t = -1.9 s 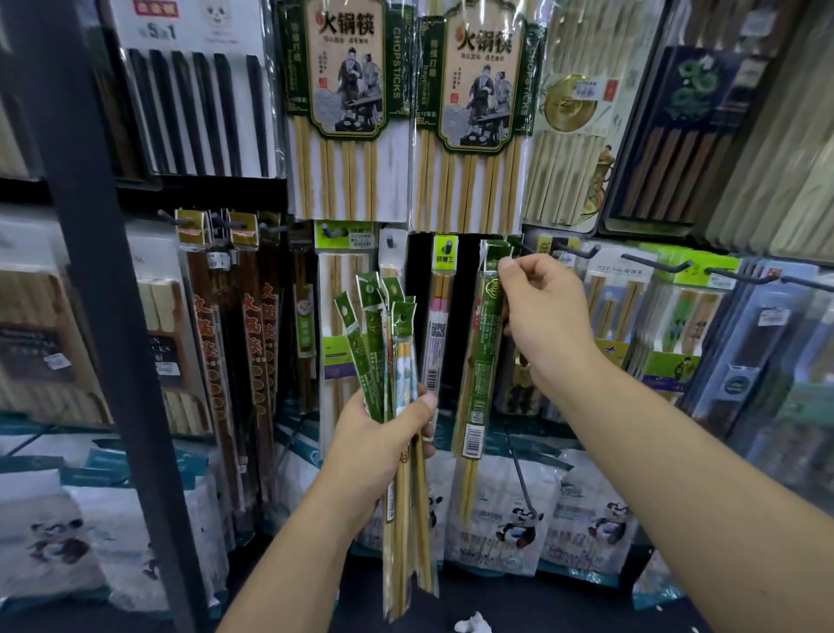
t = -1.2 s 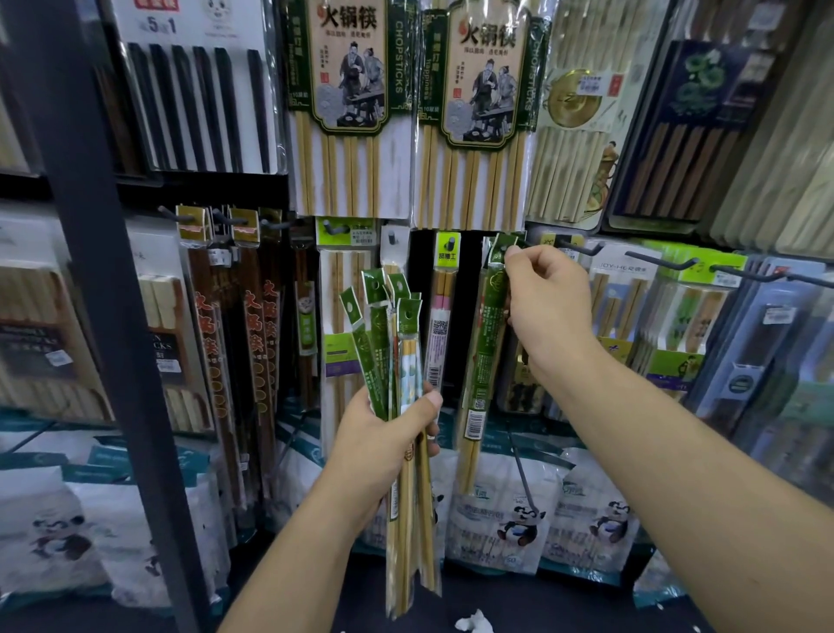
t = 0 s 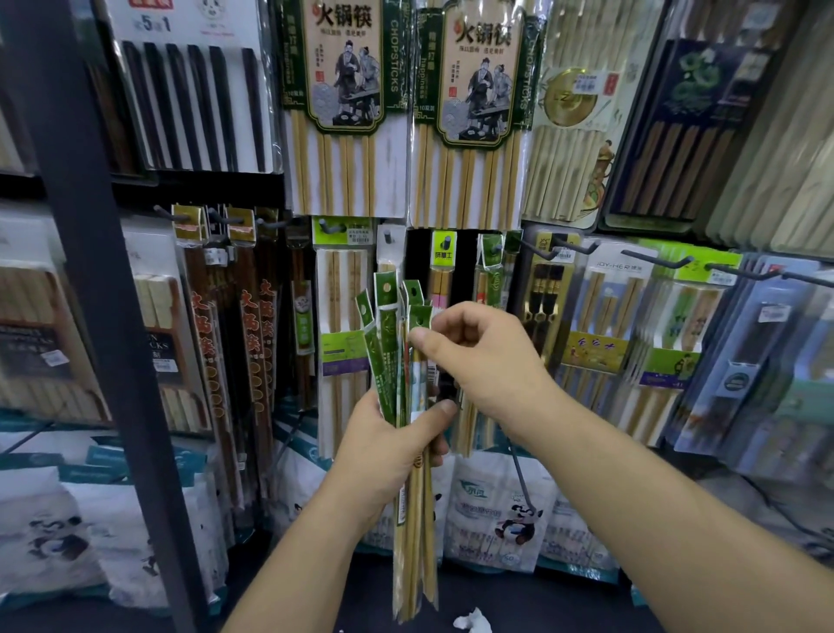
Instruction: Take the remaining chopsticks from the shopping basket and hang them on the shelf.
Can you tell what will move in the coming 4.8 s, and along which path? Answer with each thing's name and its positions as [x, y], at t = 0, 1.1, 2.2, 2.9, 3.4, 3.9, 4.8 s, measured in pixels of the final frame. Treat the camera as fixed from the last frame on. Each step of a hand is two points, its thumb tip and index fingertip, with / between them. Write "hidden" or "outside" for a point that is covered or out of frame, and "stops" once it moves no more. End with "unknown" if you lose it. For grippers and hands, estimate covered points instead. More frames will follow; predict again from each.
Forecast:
blue-patterned chopstick pack: [420, 441] [478, 358] [474, 339] [474, 339] [474, 339] hidden hidden
blue-patterned chopstick pack: hidden hidden [430, 451] [490, 369] [487, 374] [476, 341] [473, 340]
left hand: [449, 403]/[435, 401] [421, 375]/[423, 401] [444, 383]/[449, 399] [422, 381]/[424, 410] [426, 382]/[424, 409] stops
right hand: [413, 329]/[425, 336] [504, 254]/[491, 276] [427, 339]/[430, 360] [506, 253]/[488, 276] [503, 258]/[503, 303] [495, 257]/[501, 296] [458, 331]/[458, 357]

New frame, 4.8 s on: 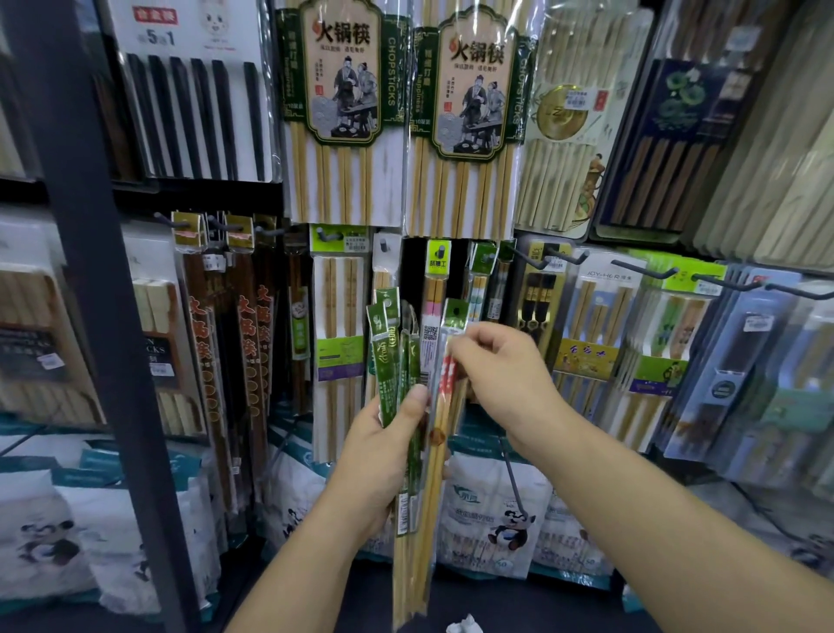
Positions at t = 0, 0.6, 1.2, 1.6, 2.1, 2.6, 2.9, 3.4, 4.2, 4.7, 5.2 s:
red-patterned chopstick pack: [437, 450] [480, 374] [481, 366] [486, 363] [493, 362] [501, 367] [461, 353] [458, 351] [458, 351] [458, 351] hidden
green-label chopstick pack: hidden hidden hidden hidden hidden hidden hidden [422, 446] [480, 375] [480, 374] [462, 344]
left hand: [423, 388]/[435, 409] [416, 387]/[429, 400] [419, 385]/[428, 399] [423, 385]/[434, 400] [425, 388]/[438, 402] [428, 390]/[440, 404] [426, 388]/[437, 402] [434, 388]/[442, 395] [419, 383]/[427, 382] [421, 389]/[428, 385] [429, 393]/[437, 373]
right hand: [451, 338]/[451, 364] [499, 261]/[503, 309] [503, 262]/[516, 302] [502, 259]/[510, 306] [504, 259]/[512, 300] [500, 258]/[509, 302] [488, 272]/[484, 305] [449, 305]/[446, 341] [497, 259]/[492, 291] [501, 267]/[500, 295] [495, 280]/[493, 314]

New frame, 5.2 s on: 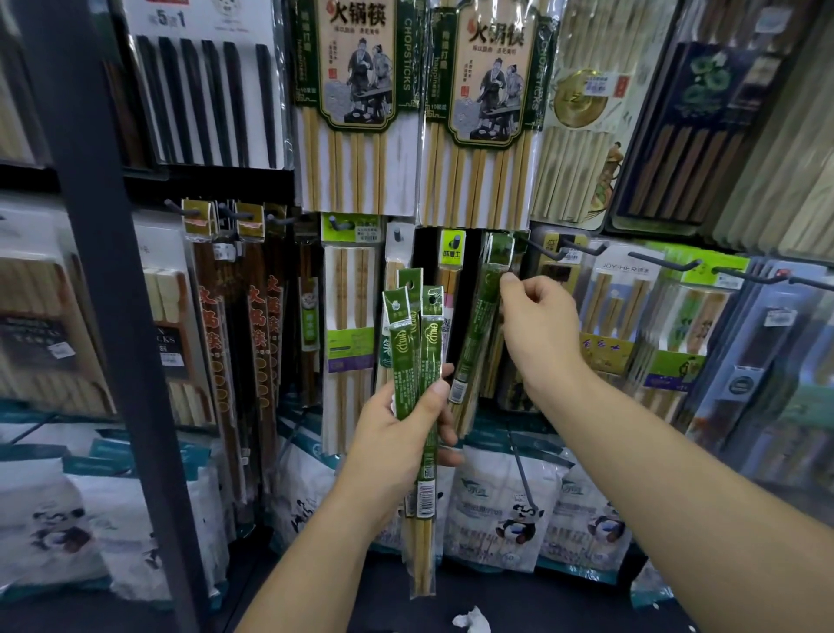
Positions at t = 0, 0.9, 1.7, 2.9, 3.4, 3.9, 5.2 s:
bunch of green-topped chopstick packs: [414, 433] [411, 425] [411, 428] [412, 428] [418, 430] [409, 412] [414, 417]
green-label chopstick pack: [476, 337] [473, 354] [473, 354] [473, 354] hidden hidden hidden
green-label chopstick pack: [427, 441] [497, 373] [496, 370] [491, 359] [486, 352] stops
green-label chopstick pack: hidden hidden hidden hidden [427, 443] [467, 384] [503, 364]
left hand: [443, 385]/[451, 365] [435, 379]/[447, 398] [442, 384]/[442, 400] [450, 386]/[444, 402] [437, 382]/[450, 396] [419, 374]/[445, 381] [425, 376]/[454, 396]
right hand: [510, 271]/[508, 306] [517, 254]/[516, 291] [522, 253]/[521, 293] [512, 251]/[509, 288] [473, 293]/[470, 328] [510, 270]/[499, 298] [513, 251]/[522, 293]

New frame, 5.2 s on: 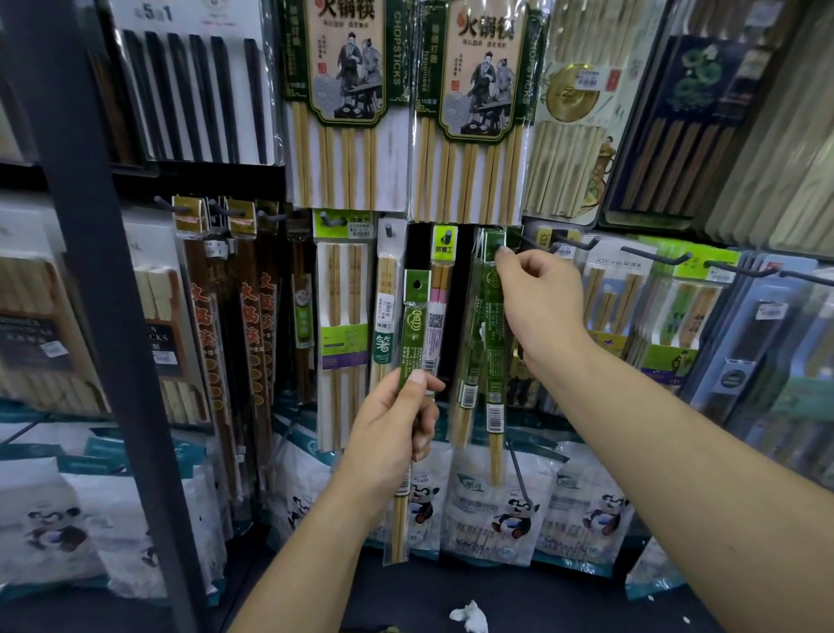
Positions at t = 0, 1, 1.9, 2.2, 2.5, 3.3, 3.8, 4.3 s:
bunch of green-topped chopstick packs: [407, 412] [476, 372] [494, 357] [486, 335] [477, 342] [483, 335] [470, 313] hidden
green-label chopstick pack: [495, 359] [504, 344] hidden hidden hidden hidden hidden hidden
left hand: [418, 372]/[446, 391] [480, 351]/[492, 348] [487, 375]/[481, 346] [505, 318]/[481, 275] [492, 280]/[461, 270] [490, 290]/[465, 294] [436, 505]/[437, 495] outside
right hand: [505, 246]/[514, 288] [506, 249]/[499, 283] [504, 252]/[509, 296] [510, 297]/[502, 292] [499, 309]/[488, 292] [495, 324]/[480, 310] [479, 536]/[477, 528] outside

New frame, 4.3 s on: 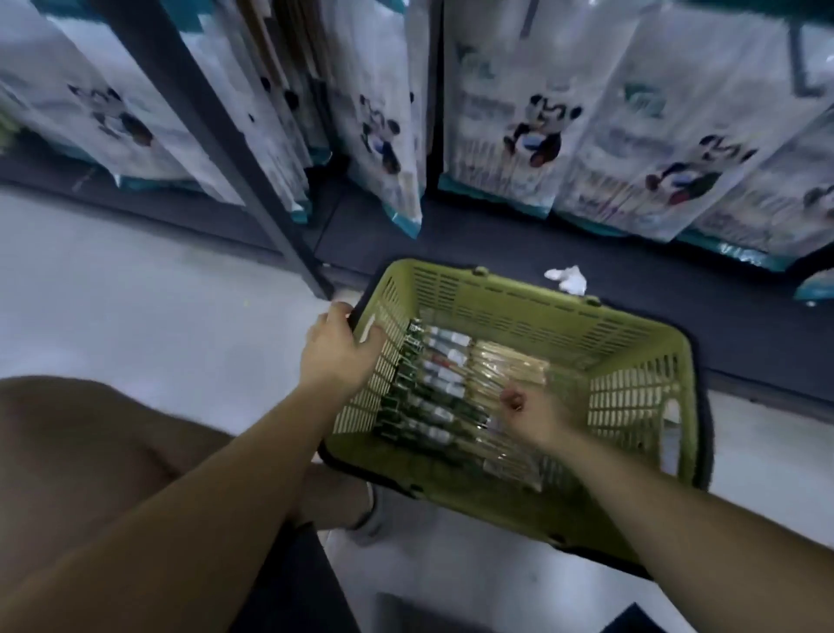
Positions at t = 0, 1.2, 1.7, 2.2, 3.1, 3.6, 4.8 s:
bundle of wrapped bamboo chopsticks: [476, 385] [453, 352] [341, 353] [346, 352] [360, 350] [393, 362] [375, 354]
small handful of chopstick packs: hidden hidden hidden [475, 385] [461, 365] [412, 349] hidden
left hand: [379, 321]/[358, 320] [381, 322]/[360, 334] [348, 318]/[344, 327] [366, 315]/[350, 329] [378, 317]/[368, 328] [420, 319]/[404, 319] [403, 329]/[390, 332]
right hand: [502, 411]/[498, 408] [443, 373]/[454, 380] [438, 385]/[443, 379] [453, 406]/[465, 389] [451, 378]/[468, 382] [399, 357]/[419, 368] [485, 385]/[482, 354]

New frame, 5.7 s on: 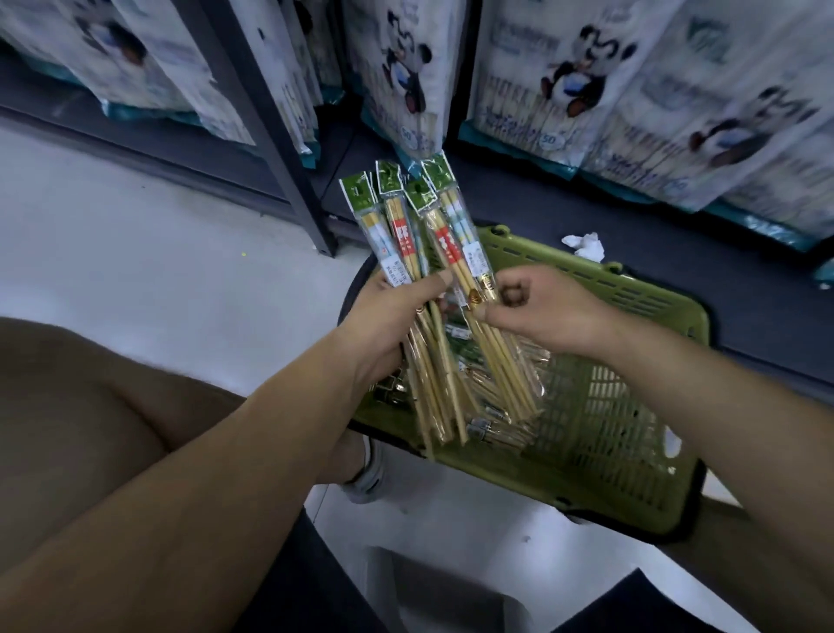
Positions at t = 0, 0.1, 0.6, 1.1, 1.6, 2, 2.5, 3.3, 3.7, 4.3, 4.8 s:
bundle of wrapped bamboo chopsticks: [414, 307] [428, 299] [535, 173] outside hidden hidden hidden hidden hidden hidden hidden
handful of red and blue chopstick packs: [477, 294] [485, 283] [635, 160] outside hidden hidden hidden hidden hidden hidden hidden
left hand: [451, 278]/[448, 278] [468, 266]/[467, 262] [675, 73]/[570, 77] unknown
right hand: [468, 311]/[477, 314] [475, 302]/[496, 314] [650, 141]/[666, 224] unknown

